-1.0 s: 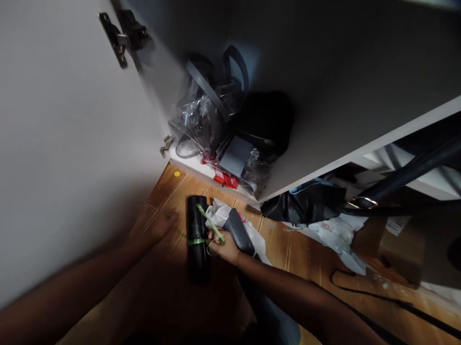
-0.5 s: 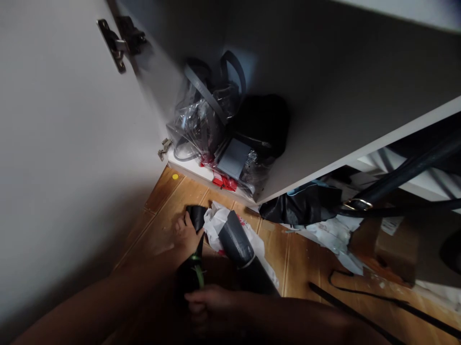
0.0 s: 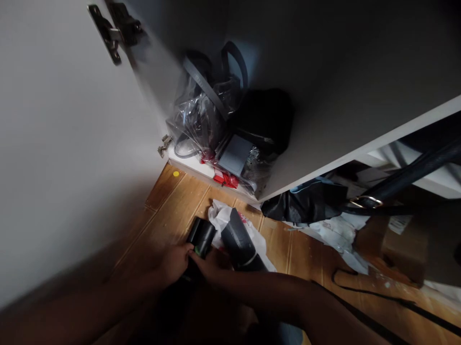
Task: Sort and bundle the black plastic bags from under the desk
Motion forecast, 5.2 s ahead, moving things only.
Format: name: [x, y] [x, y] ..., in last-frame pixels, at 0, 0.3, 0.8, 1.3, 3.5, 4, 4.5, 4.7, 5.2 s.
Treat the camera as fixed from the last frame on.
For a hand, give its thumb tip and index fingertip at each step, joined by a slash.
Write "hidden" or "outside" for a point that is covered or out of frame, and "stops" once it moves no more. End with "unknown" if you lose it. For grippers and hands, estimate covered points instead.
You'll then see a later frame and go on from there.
roll of black plastic bags: [193, 257] [195, 258] [196, 259] [195, 261] [198, 267] [197, 258] [206, 254] [205, 251] [204, 258]
green tie strip: [196, 253] [205, 251] [209, 251] [217, 253] [292, 240] [301, 242] hidden hidden hidden
left hand: [186, 256]/[193, 256] [184, 261]/[196, 252] [193, 255]/[198, 248] [197, 246]/[196, 248] unknown
right hand: [188, 252]/[196, 245] [196, 255]/[201, 247] [203, 252]/[205, 248] [211, 252]/[217, 257] [255, 243]/[252, 244] [280, 237]/[280, 235] [303, 243]/[297, 237] [303, 241]/[299, 236] [284, 236]/[283, 236]

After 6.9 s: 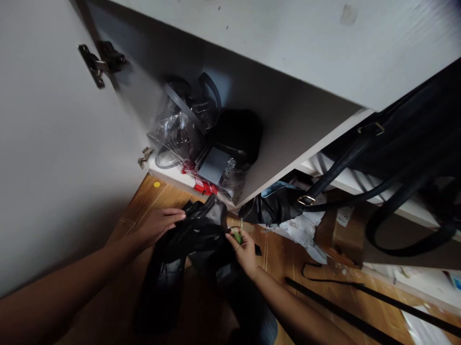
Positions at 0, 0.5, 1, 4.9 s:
roll of black plastic bags: [173, 259] [177, 245] [186, 261] [174, 263]
green tie strip: [238, 236] [255, 292] [255, 292] [188, 240]
left hand: [187, 215]/[184, 214] [145, 195]/[151, 195] [150, 281]/[159, 255] [187, 259]/[194, 244]

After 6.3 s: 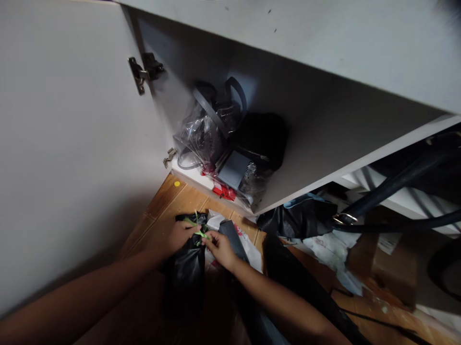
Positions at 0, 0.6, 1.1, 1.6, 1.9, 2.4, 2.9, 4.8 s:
green tie strip: [200, 233] [195, 249] [195, 246] [196, 249] [211, 251] [201, 235] [202, 242] hidden
right hand: [201, 238]/[203, 246] [202, 244]/[198, 251] [220, 256]/[220, 264] [206, 252]/[215, 260] [208, 233]/[211, 245] [203, 246]/[202, 238] [199, 246]/[199, 254] [252, 210]/[255, 199]

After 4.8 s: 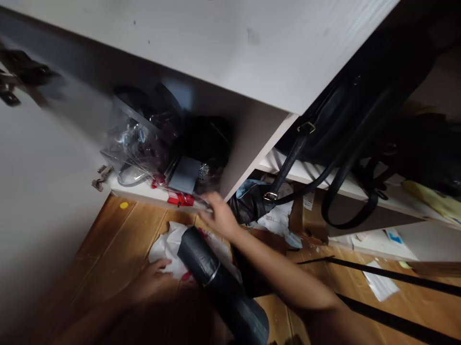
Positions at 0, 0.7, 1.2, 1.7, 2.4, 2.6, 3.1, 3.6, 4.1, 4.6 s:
roll of dark gray plastic bags: [220, 286] [209, 288] [193, 290] [205, 284] [195, 287] stops
white tie strip: [212, 275] [207, 269] [192, 269] [204, 266] [198, 266] [197, 266] [198, 267] stops
right hand: [203, 211]/[205, 199] [217, 303]/[207, 288] [199, 275]/[204, 265] [214, 272]/[215, 267] [197, 270]/[201, 265] [196, 268]/[200, 268] [203, 265]/[200, 268] [197, 270]/[203, 264] [205, 260]/[200, 268] [202, 266]/[204, 273]

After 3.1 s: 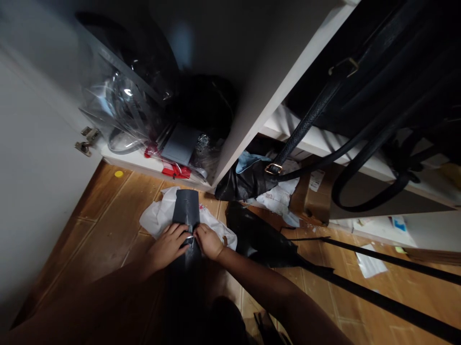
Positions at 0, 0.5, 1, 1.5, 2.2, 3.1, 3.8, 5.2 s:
left hand: [187, 243]/[190, 236] [186, 240]/[190, 236] [187, 240]/[191, 237] [186, 238]/[191, 238] [189, 237]/[190, 239] [187, 242]/[187, 246] [187, 236]/[190, 240] [190, 238]/[193, 239]
right hand: [195, 236]/[192, 239] [189, 240]/[196, 235] [198, 232]/[193, 238] [195, 237]/[196, 243] [192, 235]/[196, 242] [187, 248]/[189, 253] [193, 240]/[192, 242] [195, 239]/[193, 244]

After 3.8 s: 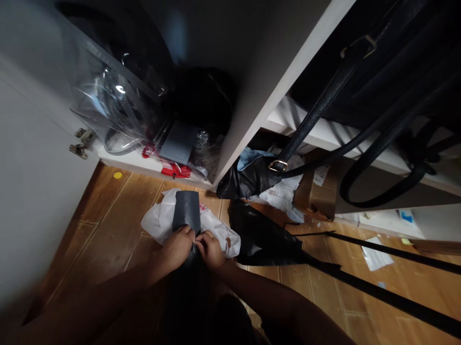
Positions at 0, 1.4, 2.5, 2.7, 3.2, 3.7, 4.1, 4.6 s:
left hand: [190, 237]/[193, 241] [192, 238]/[196, 239] [190, 238]/[193, 241] [191, 239]/[193, 242] [185, 246]/[182, 249] [184, 244]/[181, 249] [187, 243]/[190, 248] [189, 245]/[187, 249]

